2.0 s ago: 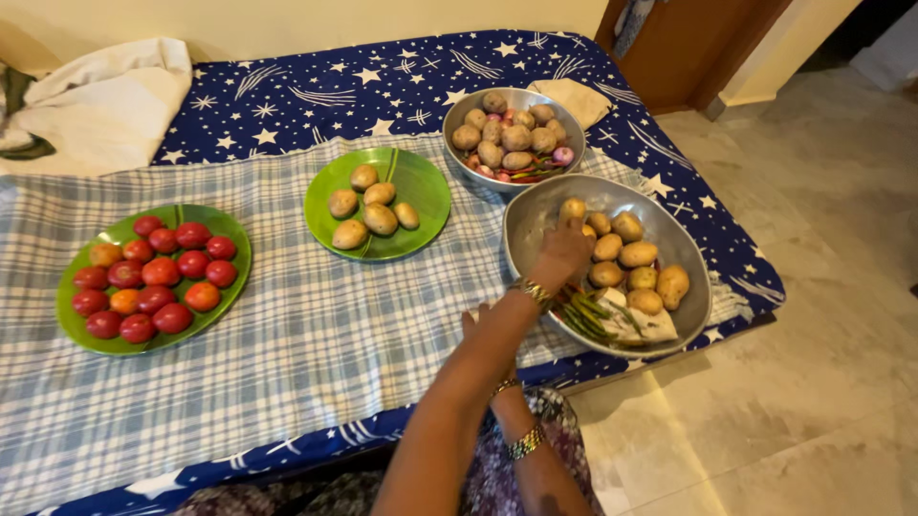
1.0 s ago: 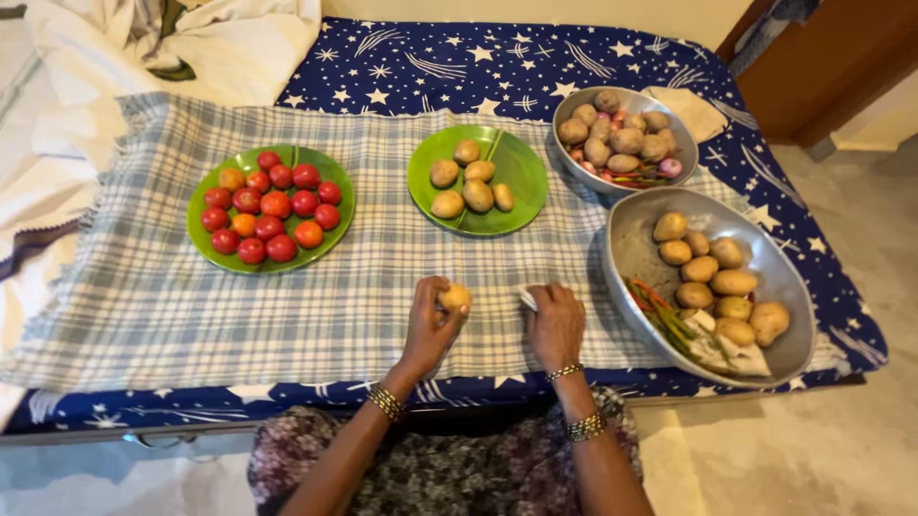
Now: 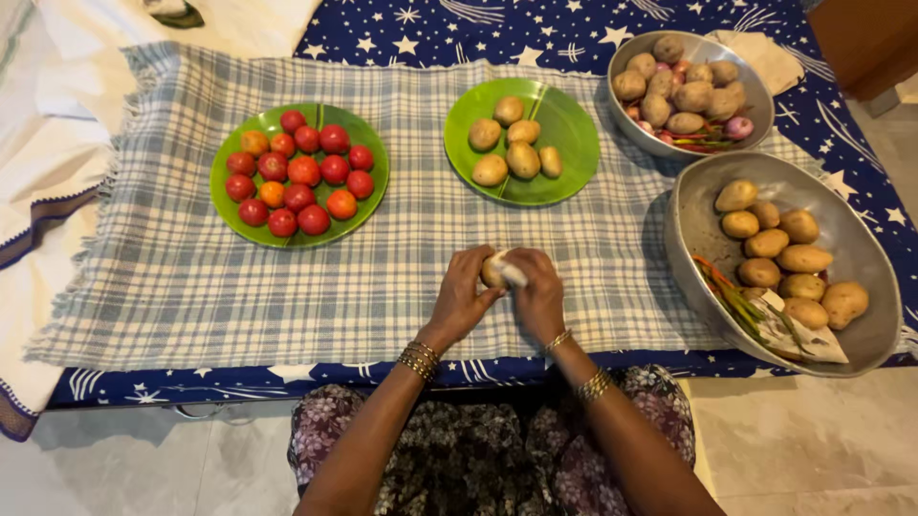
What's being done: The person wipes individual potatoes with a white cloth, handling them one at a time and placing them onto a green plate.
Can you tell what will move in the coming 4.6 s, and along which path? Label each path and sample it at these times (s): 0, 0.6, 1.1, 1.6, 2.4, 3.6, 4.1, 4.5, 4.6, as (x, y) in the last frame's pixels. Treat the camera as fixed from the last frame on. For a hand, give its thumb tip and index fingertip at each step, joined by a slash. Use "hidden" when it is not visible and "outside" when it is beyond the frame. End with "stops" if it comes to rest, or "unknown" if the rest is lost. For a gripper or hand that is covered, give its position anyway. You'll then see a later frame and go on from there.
small yellow-brown potato: (492, 271) (486, 269) (487, 253) (486, 255) (489, 252) (492, 262) (491, 261) hidden hidden
small white wiping cloth: (511, 271) (502, 259) (485, 276) (493, 267) (481, 277) (512, 249) (511, 252) (483, 272) (486, 268)
left hand: (502, 292)/(493, 252) (495, 289)/(486, 249) (472, 281)/(484, 242) (479, 281)/(482, 240) (474, 279)/(479, 237) (496, 284)/(489, 244) (500, 282)/(486, 248) (486, 280)/(486, 242) (485, 283)/(486, 241)
right hand: (512, 273)/(504, 258) (504, 262)/(494, 249) (492, 292)/(481, 269) (494, 275)/(491, 257) (487, 291)/(477, 270) (514, 253)/(507, 239) (510, 257)/(507, 240) (493, 280)/(480, 260) (496, 277)/(485, 261)

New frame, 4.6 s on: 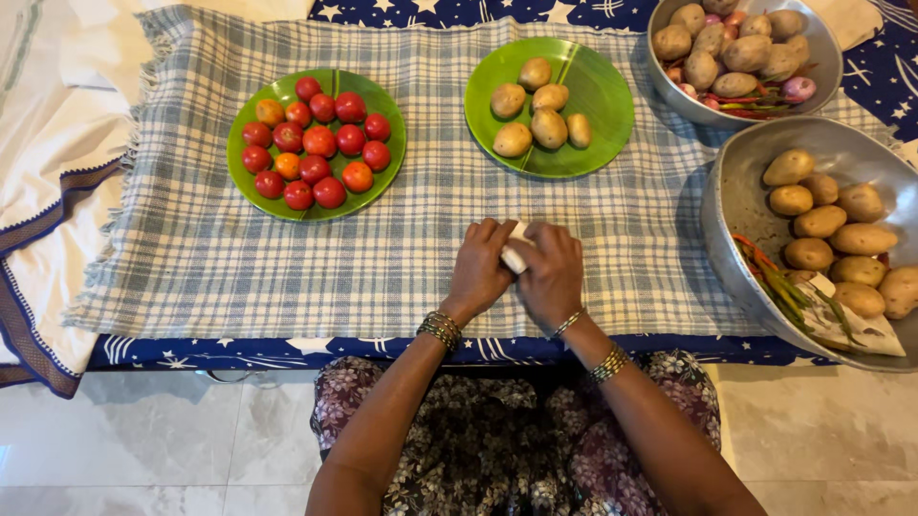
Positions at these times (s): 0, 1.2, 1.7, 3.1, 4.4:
small white wiping cloth: (514, 251) (541, 235) (544, 233) (540, 234) (514, 243)
right hand: (524, 261)/(512, 244) (541, 240)/(543, 229) (538, 235)/(544, 227) (541, 238)/(537, 223) (524, 252)/(515, 232)

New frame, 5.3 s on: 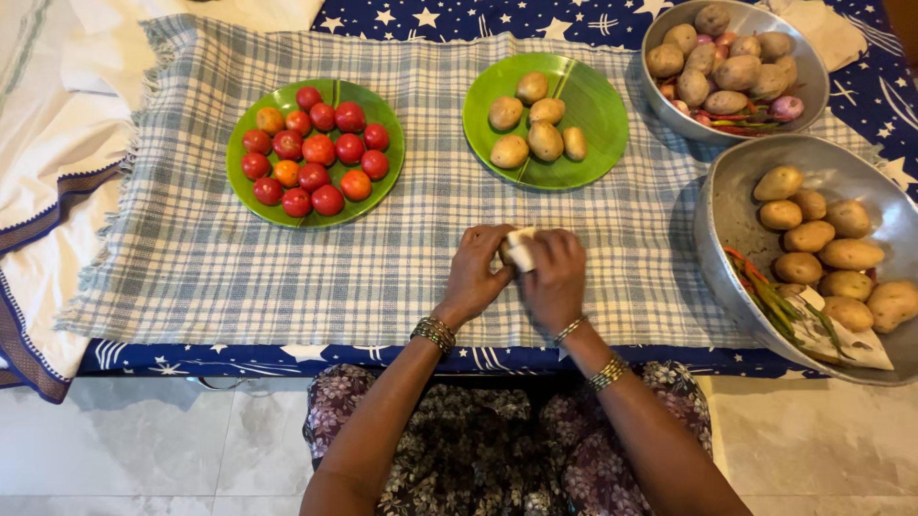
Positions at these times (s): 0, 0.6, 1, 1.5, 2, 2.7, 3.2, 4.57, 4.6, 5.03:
small yellow-brown potato: (508, 251) (513, 251) (516, 251) (521, 242) (525, 234) (525, 233) (526, 237) (510, 248) (514, 248) hidden
small white wiping cloth: (521, 249) (500, 266) (538, 237) (504, 265) (517, 256) (517, 256) (516, 260) (537, 241) (546, 239) (509, 246)
green chili pepper: (829, 328) (829, 328) (829, 328) (829, 328) (852, 307) (888, 275) hidden (677, 275) stops
left hand: (513, 270)/(514, 230) (507, 270)/(505, 211) (519, 275)/(508, 215) (493, 268)/(514, 216) (501, 269)/(516, 222) (507, 270)/(517, 223) (513, 274)/(517, 226) (523, 272)/(509, 216) (523, 272)/(507, 215) (514, 270)/(504, 220)
right hand: (526, 261)/(526, 237) (506, 276)/(499, 250) (537, 240)/(545, 237) (512, 268)/(505, 232) (802, 253)/(806, 236) (892, 289)/(902, 278) (660, 297)/(678, 289) (552, 248)/(555, 246) (556, 245)/(560, 244) (519, 269)/(516, 252)

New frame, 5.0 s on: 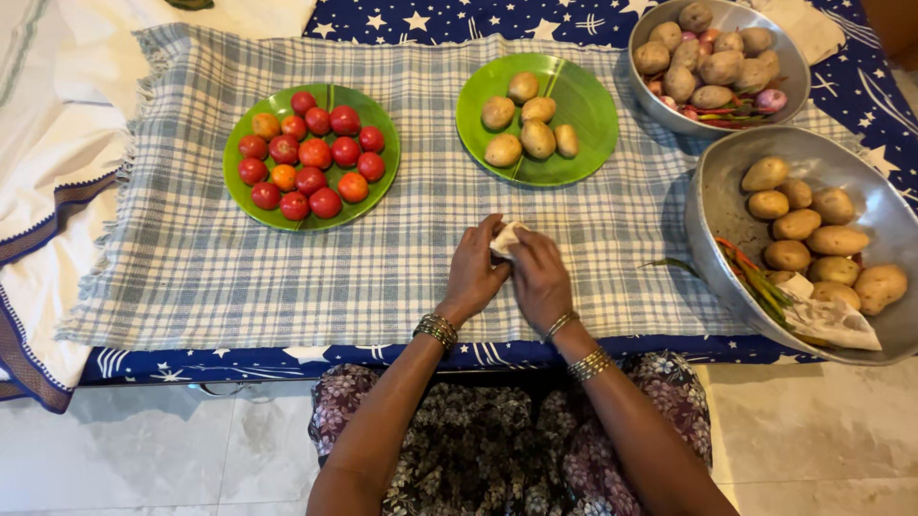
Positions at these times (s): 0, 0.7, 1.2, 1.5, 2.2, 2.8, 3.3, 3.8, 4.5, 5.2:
small white wiping cloth: (505, 241) (504, 240) (508, 242) (510, 243) (501, 242) (525, 233) (527, 235) (532, 244) stops
left hand: (511, 265)/(500, 216) (502, 267)/(501, 214) (510, 270)/(503, 220) (513, 267)/(500, 219) (501, 264)/(495, 226) (509, 263)/(507, 218) (510, 257)/(507, 221) (513, 269)/(517, 232) (517, 273)/(513, 218) (517, 269)/(513, 218)
right hand: (516, 262)/(513, 246) (507, 272)/(503, 256) (522, 256)/(520, 239) (526, 255)/(513, 238) (513, 258)/(503, 240) (534, 243)/(532, 227) (535, 246)/(537, 239) (538, 248)/(535, 239) (537, 247)/(528, 228) (533, 247)/(535, 229)

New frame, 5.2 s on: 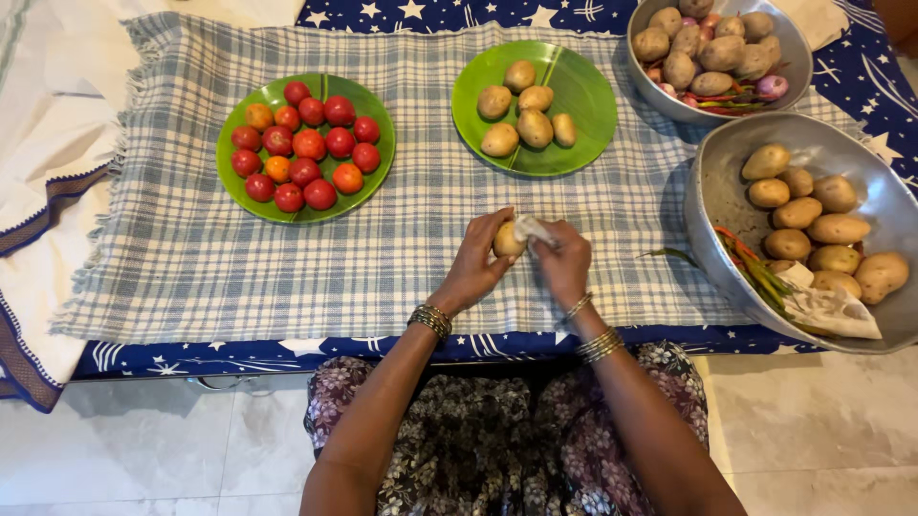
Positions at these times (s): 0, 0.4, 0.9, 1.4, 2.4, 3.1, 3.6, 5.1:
small white wiping cloth: (532, 231) (524, 235) (518, 252) (520, 235) (516, 233) (525, 238) (558, 221) (495, 266)
left hand: (516, 261)/(512, 209) (519, 253)/(506, 228) (512, 245)/(507, 233) (502, 235)/(499, 233) (494, 232)/(508, 231) (510, 247)/(514, 236) (510, 242)/(500, 205) (504, 251)/(501, 205)
right hand: (532, 238)/(534, 220) (525, 244)/(525, 217) (514, 257)/(509, 245) (524, 237)/(539, 216) (518, 247)/(516, 236) (520, 242)/(531, 227) (554, 228)/(560, 222) (502, 264)/(489, 243)

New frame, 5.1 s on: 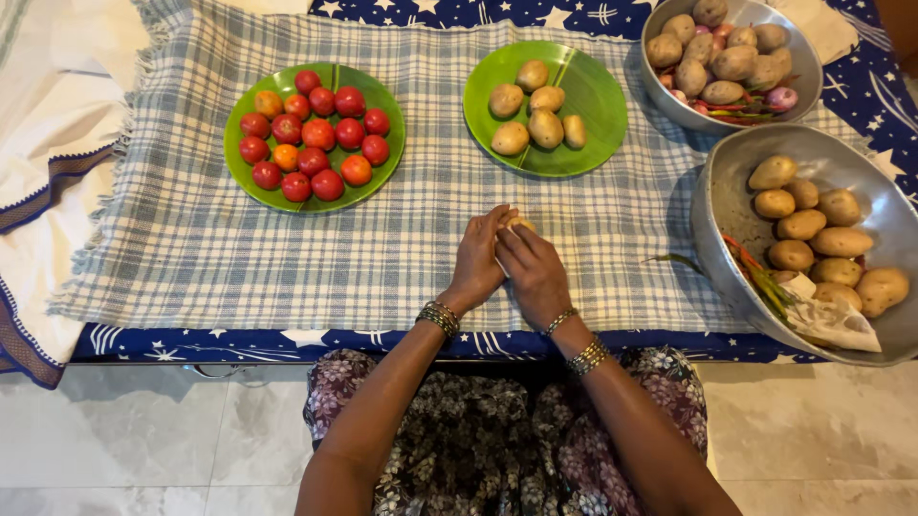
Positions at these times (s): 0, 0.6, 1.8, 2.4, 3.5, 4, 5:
small yellow-brown potato: (521, 225) (506, 236) (517, 236) hidden hidden (518, 234) (522, 234)
small white wiping cloth: (502, 264) (517, 240) (529, 232) (515, 236) (512, 242) (534, 237) (538, 235)
left hand: (510, 249)/(509, 204) (517, 243)/(511, 220) (527, 259)/(519, 212) (517, 257)/(513, 214) (509, 251)/(516, 212) (527, 259)/(516, 216) (521, 252)/(518, 216)
right hand: (509, 263)/(496, 241) (529, 247)/(518, 226) (537, 242)/(530, 210) (528, 250)/(519, 221) (522, 262)/(511, 231) (539, 253)/(538, 221) (550, 244)/(543, 215)

